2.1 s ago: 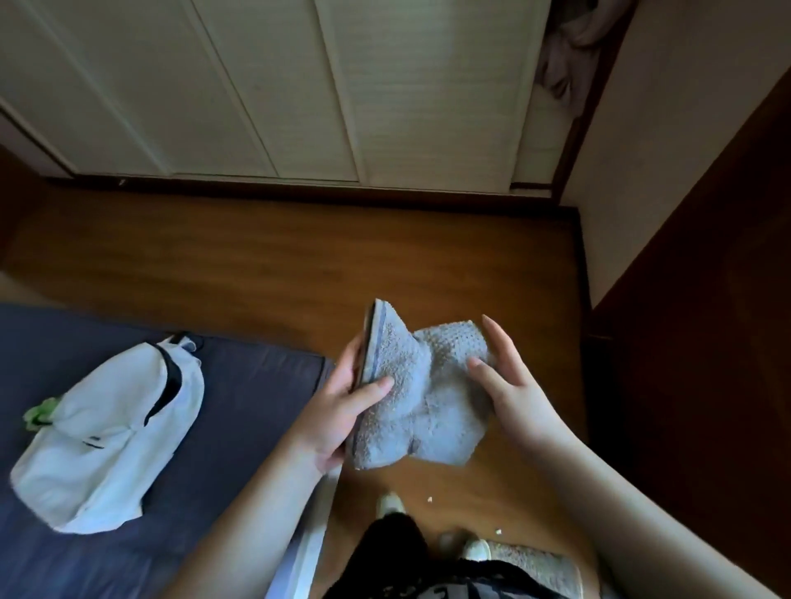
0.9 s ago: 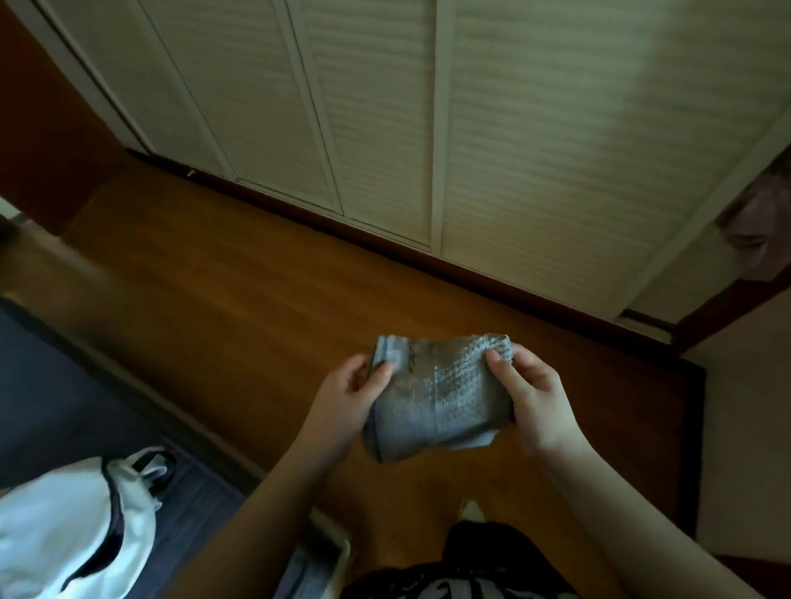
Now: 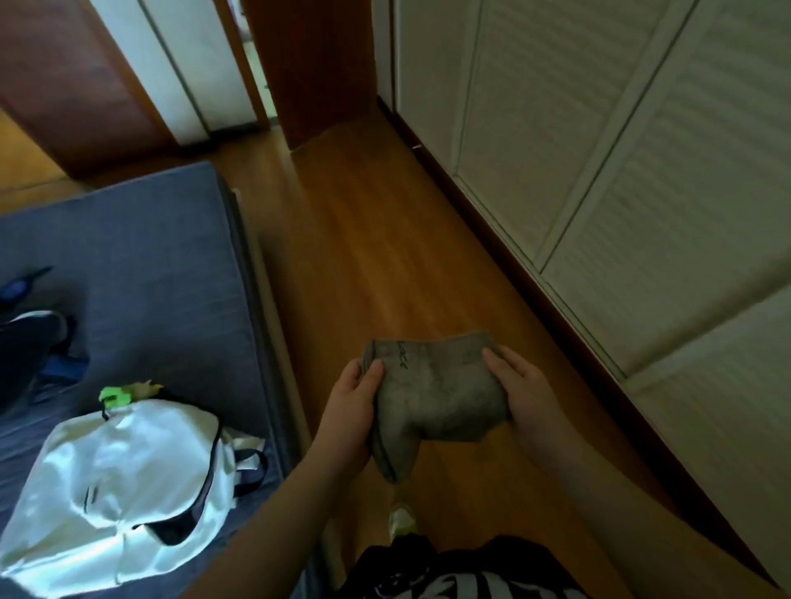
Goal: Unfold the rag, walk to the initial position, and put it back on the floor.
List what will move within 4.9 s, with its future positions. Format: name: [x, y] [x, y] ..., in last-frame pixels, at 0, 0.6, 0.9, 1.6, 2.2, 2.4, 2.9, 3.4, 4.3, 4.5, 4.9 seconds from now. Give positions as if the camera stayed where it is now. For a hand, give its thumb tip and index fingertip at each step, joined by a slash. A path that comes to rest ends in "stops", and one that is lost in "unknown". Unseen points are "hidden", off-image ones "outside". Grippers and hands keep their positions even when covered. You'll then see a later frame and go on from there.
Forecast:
gray folded rag: [435, 392] [410, 244] [412, 180] [324, 123] [326, 79] [313, 66] [249, 55] [218, 32] [113, 22] [99, 24] [61, 18]
left hand: [383, 359]/[390, 359] [385, 227]/[377, 229] [395, 168]/[382, 176] [304, 131]/[304, 125] [306, 74]/[306, 77] [294, 63]/[293, 65] [231, 55]/[231, 55] [204, 34]/[200, 35] [101, 24]/[93, 28] [83, 23]/[76, 26] [48, 15]/[40, 16]
right hand: [480, 351]/[471, 346] [437, 216]/[430, 222] [436, 161]/[427, 168] [335, 100]/[331, 98] [339, 61]/[338, 66] [325, 53]/[322, 52] [256, 40]/[254, 43] [224, 22]/[221, 18] [112, 13]/[107, 11] [97, 16]/[92, 16] [58, 11]/[54, 15]

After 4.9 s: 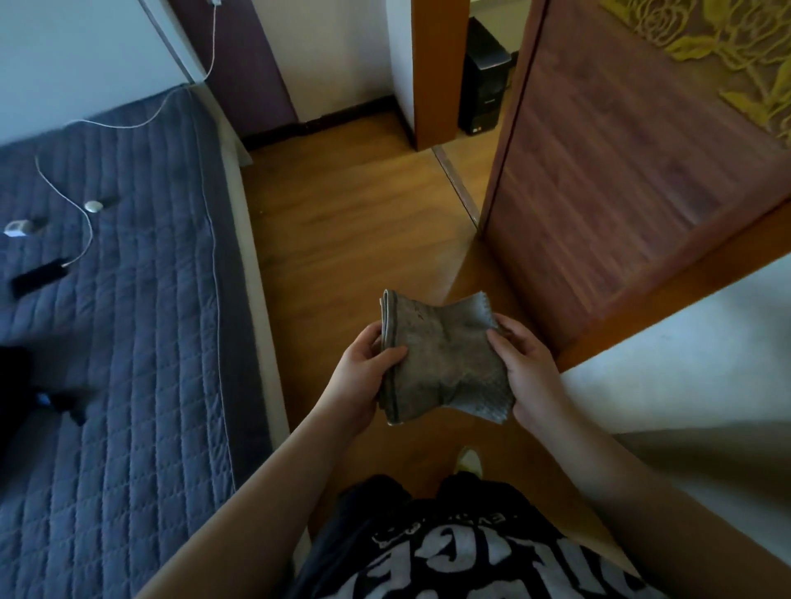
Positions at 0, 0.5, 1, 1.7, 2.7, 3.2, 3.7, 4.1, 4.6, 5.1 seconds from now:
gray folded rag: [445, 357] [375, 239] [318, 153] [333, 51] outside outside outside [353, 36] [368, 95] [373, 125]
left hand: [406, 348]/[405, 326] [342, 234]/[336, 221] [288, 148]/[285, 144] [307, 47]/[305, 42] outside outside outside [338, 35]/[337, 35] [356, 92]/[354, 92] [363, 125]/[360, 123]
right hand: [488, 327]/[488, 310] [404, 210]/[400, 201] [342, 127]/[341, 120] [356, 36]/[354, 29] outside outside outside [366, 31]/[367, 26] [379, 90]/[378, 88] [382, 117]/[381, 116]

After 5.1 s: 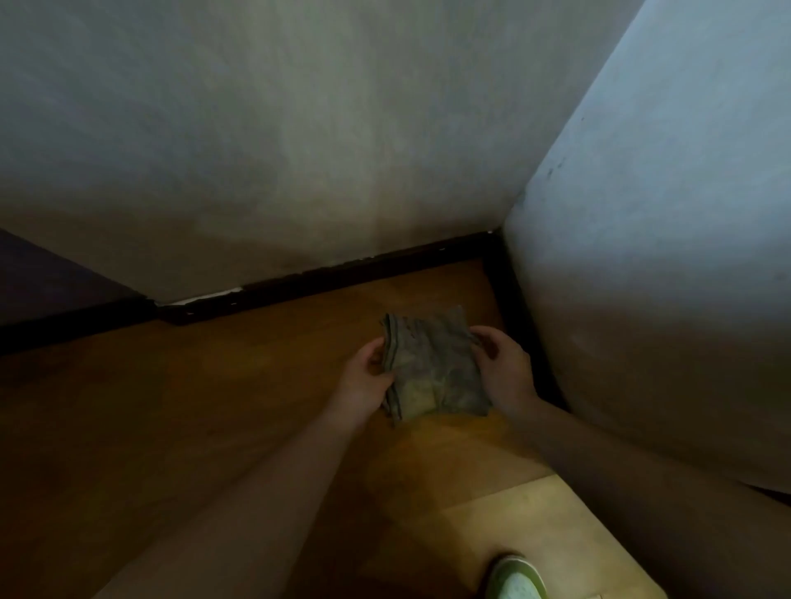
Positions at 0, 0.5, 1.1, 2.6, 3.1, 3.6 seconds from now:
gray folded rag: [434, 364] [421, 355] [425, 359] [436, 339] [447, 308] [452, 311]
left hand: [398, 365]/[386, 336] [402, 359]/[400, 323] [416, 393]/[409, 338] [437, 375]/[429, 318] [435, 342]/[441, 288] [432, 335]/[437, 293]
right hand: [471, 340]/[467, 328] [441, 373]/[442, 342] [442, 449]/[443, 407] [435, 346]/[448, 315] [451, 316]/[461, 285] [449, 341]/[460, 306]

